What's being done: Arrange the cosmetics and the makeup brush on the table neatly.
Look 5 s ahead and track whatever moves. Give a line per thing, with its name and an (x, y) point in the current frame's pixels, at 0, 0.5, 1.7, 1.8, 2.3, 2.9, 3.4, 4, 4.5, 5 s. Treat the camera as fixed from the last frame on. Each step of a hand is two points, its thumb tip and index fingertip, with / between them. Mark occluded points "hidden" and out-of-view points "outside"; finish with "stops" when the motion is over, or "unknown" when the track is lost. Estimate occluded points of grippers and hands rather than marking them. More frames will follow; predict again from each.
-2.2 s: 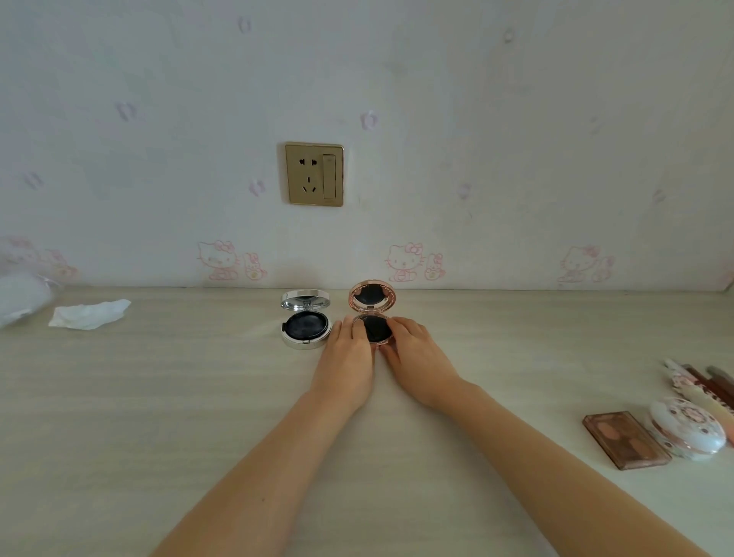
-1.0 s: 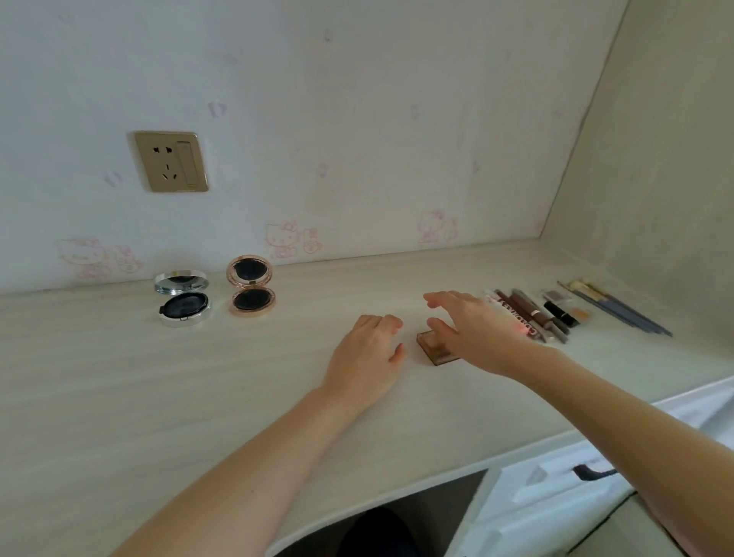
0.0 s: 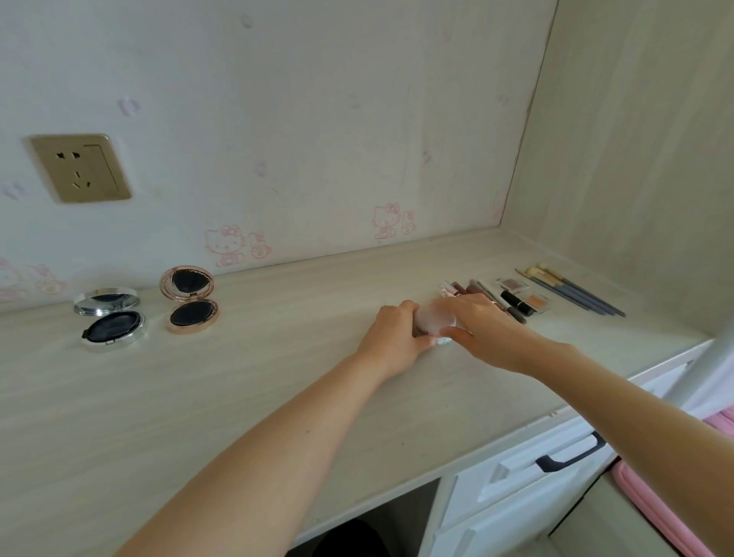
white round compact with rose-gold trim: (434, 322) (403, 300) (154, 372) (146, 379) (147, 394) (171, 417) (177, 427) (176, 422) (185, 413) (187, 412)
left hand: (437, 337)/(422, 312) (405, 310)/(399, 289) (148, 382)/(170, 353) (135, 391)/(162, 359) (136, 413)/(161, 373) (182, 449)/(174, 398) (188, 458)/(184, 405) (187, 458)/(168, 420) (191, 455)/(183, 406) (190, 453)/(180, 405)
right hand: (439, 328)/(432, 298) (414, 300)/(407, 275) (138, 402)/(147, 336) (124, 412)/(129, 350) (130, 426)/(137, 364) (162, 452)/(138, 404) (159, 458)/(166, 403) (162, 393)/(189, 392) (173, 372)/(171, 380) (209, 368)/(211, 352)

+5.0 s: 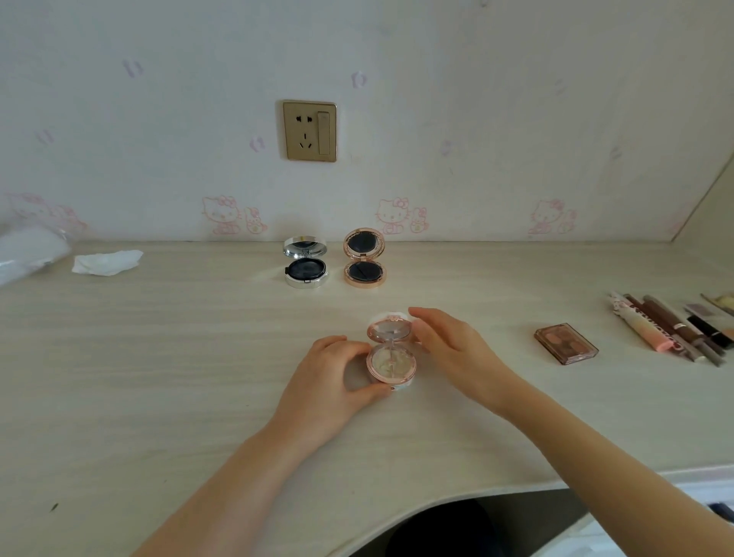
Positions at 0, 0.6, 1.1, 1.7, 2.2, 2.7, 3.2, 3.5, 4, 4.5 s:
white round compact with rose-gold trim: (391, 354) (392, 351) (410, 331) (422, 279) (421, 266) stops
left hand: (392, 389)/(379, 347) (396, 384)/(384, 340) (414, 355)/(408, 315) (426, 295)/(420, 272) (423, 276)/(414, 260) (421, 279)/(410, 256) (483, 295)/(477, 273) (552, 323)/(534, 302) (558, 333)/(538, 328) (547, 350)/(534, 335)
right hand: (413, 321)/(405, 308) (400, 377)/(414, 322) (419, 355)/(427, 306) (430, 294)/(436, 261) (423, 280)/(437, 247) (431, 280)/(442, 252) (531, 315)/(531, 285) (585, 338)/(595, 317) (579, 343)/(587, 362) (567, 343)/(558, 328)

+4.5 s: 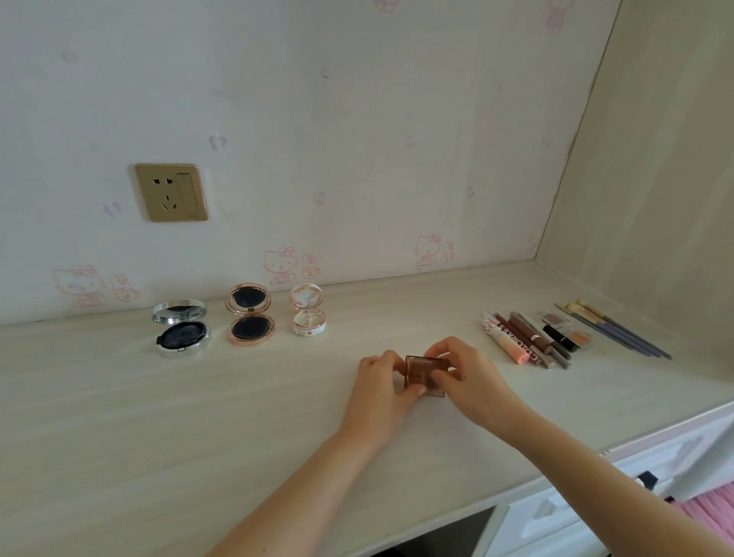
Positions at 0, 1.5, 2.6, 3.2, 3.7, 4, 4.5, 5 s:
brown four-color eyeshadow palette: (425, 376) (249, 403) (265, 414) (284, 426) (289, 425) (289, 425) (287, 425) (258, 402)
left hand: (422, 382)/(410, 370) (222, 382)/(271, 393) (241, 396)/(265, 403) (276, 449)/(267, 412) (277, 451)/(269, 414) (277, 451)/(269, 414) (275, 449)/(269, 410) (243, 422)/(241, 382)
right hand: (438, 373)/(425, 361) (243, 427)/(250, 379) (274, 378)/(259, 383) (280, 388)/(268, 391) (282, 377)/(273, 389) (281, 375)/(275, 377) (296, 450)/(300, 401) (270, 419)/(267, 380)

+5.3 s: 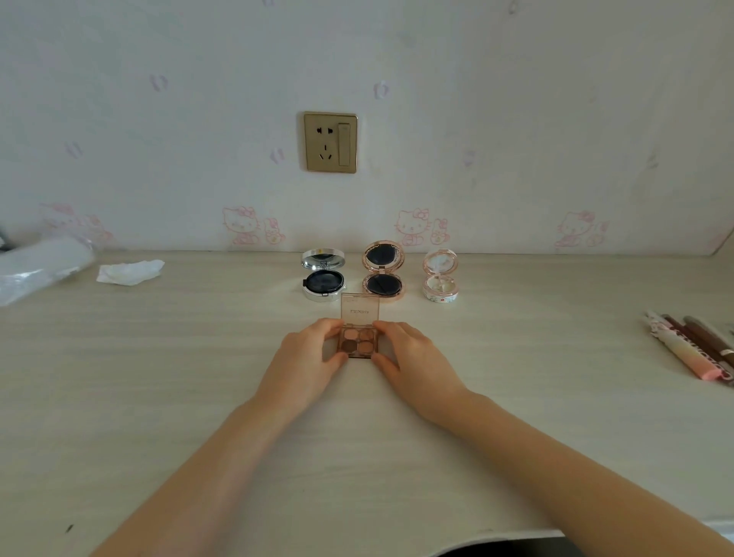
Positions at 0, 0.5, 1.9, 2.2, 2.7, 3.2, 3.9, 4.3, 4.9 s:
brown four-color eyeshadow palette: (358, 336) (323, 318) (318, 314) stops
peach lip gloss tube with white bunny cap: (686, 351) (686, 351) (686, 351) (686, 351) (686, 351) (680, 348) (671, 343) (650, 330) (582, 317)
left hand: (344, 353)/(343, 318) (308, 333)/(312, 310) (441, 361)/(440, 326) (542, 374)/(541, 343) (646, 364)/(642, 345) (658, 321)/(636, 306) (654, 315)/(637, 300) (643, 312)/(604, 289) (593, 328)/(588, 327)
right hand: (375, 351)/(372, 319) (337, 329)/(337, 305) (505, 376)/(498, 337) (607, 395)/(599, 355) (711, 388)/(708, 368) (711, 375)/(706, 358) (708, 371)/(705, 362) (681, 355)/(676, 344) (608, 341)/(609, 349)

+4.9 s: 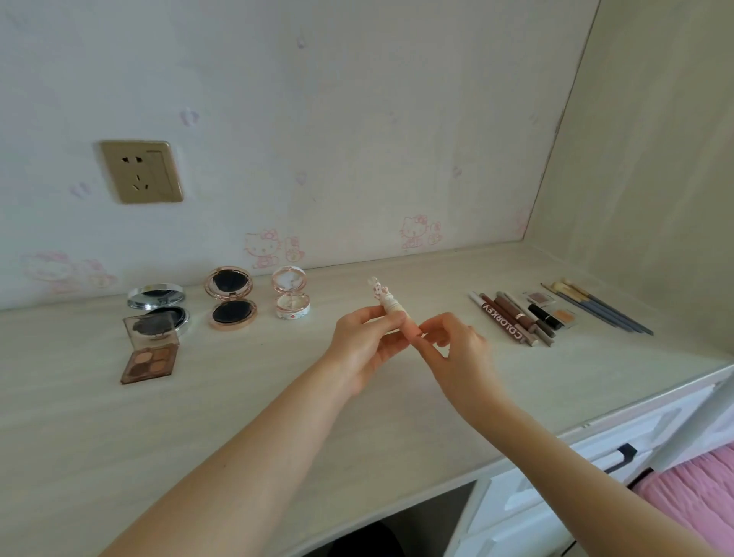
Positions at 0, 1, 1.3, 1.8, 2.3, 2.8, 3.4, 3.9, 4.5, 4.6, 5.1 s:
peach lip gloss tube with white bunny cap: (396, 310) (374, 344) (360, 354) (325, 354) (318, 361) (321, 364) (321, 360) (327, 354) (332, 356) (334, 356) (331, 349)
left hand: (405, 318)/(406, 317) (379, 352)/(383, 341) (366, 364)/(362, 340) (322, 370)/(308, 357) (316, 375)/(307, 355) (316, 376)/(310, 356) (314, 374)/(307, 354) (316, 373)/(309, 352) (319, 373)/(317, 356) (320, 375)/(318, 357) (315, 374)/(313, 354)
right hand: (408, 327)/(418, 333) (373, 332)/(383, 335) (357, 338)/(363, 344) (327, 342)/(330, 350) (325, 340)/(328, 339) (320, 352)/(325, 340) (325, 353)/(338, 349) (352, 351)/(344, 336) (353, 340)/(353, 329) (356, 342)/(353, 317) (357, 325)/(353, 311)

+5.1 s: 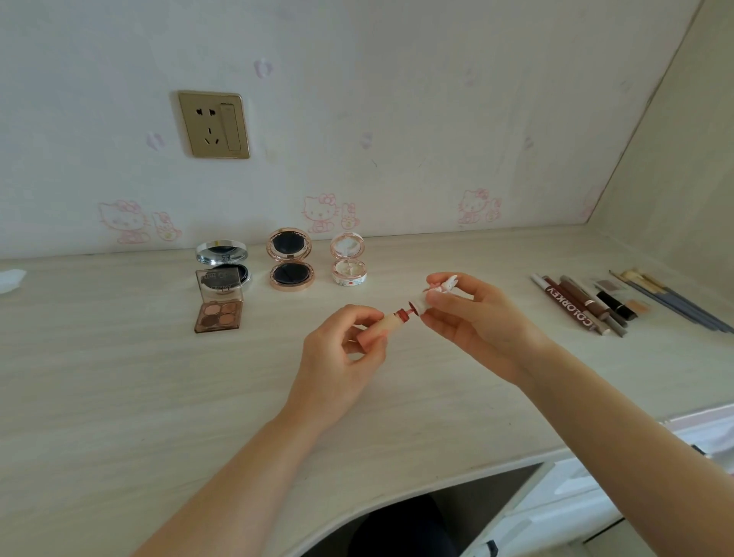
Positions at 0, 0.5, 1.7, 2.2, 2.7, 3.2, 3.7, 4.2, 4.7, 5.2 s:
peach lip gloss tube with white bunny cap: (398, 318) (425, 318) (413, 310) (424, 318) stops
small clear square mauve eyeshadow case: (607, 285) (607, 285) (607, 285) (607, 285) (607, 285) (607, 285) (607, 285) (614, 279) (610, 250) (481, 298)
left hand: (383, 341)/(385, 321) (432, 344)/(439, 324) (447, 333)/(434, 312) (436, 304)/(427, 288) (533, 293)/(532, 283) (597, 270)/(593, 269) (595, 277)/(578, 280) (601, 273)/(604, 269) (591, 248)/(593, 241) (467, 287)/(470, 289)
right hand: (432, 295)/(425, 281) (422, 287)/(424, 290) (401, 285)/(403, 280) (461, 287)/(452, 279) (583, 310)/(567, 303) (659, 291)/(637, 290) (607, 280)/(627, 299) (620, 282)/(628, 287) (624, 255)/(630, 253) (491, 316)/(483, 271)

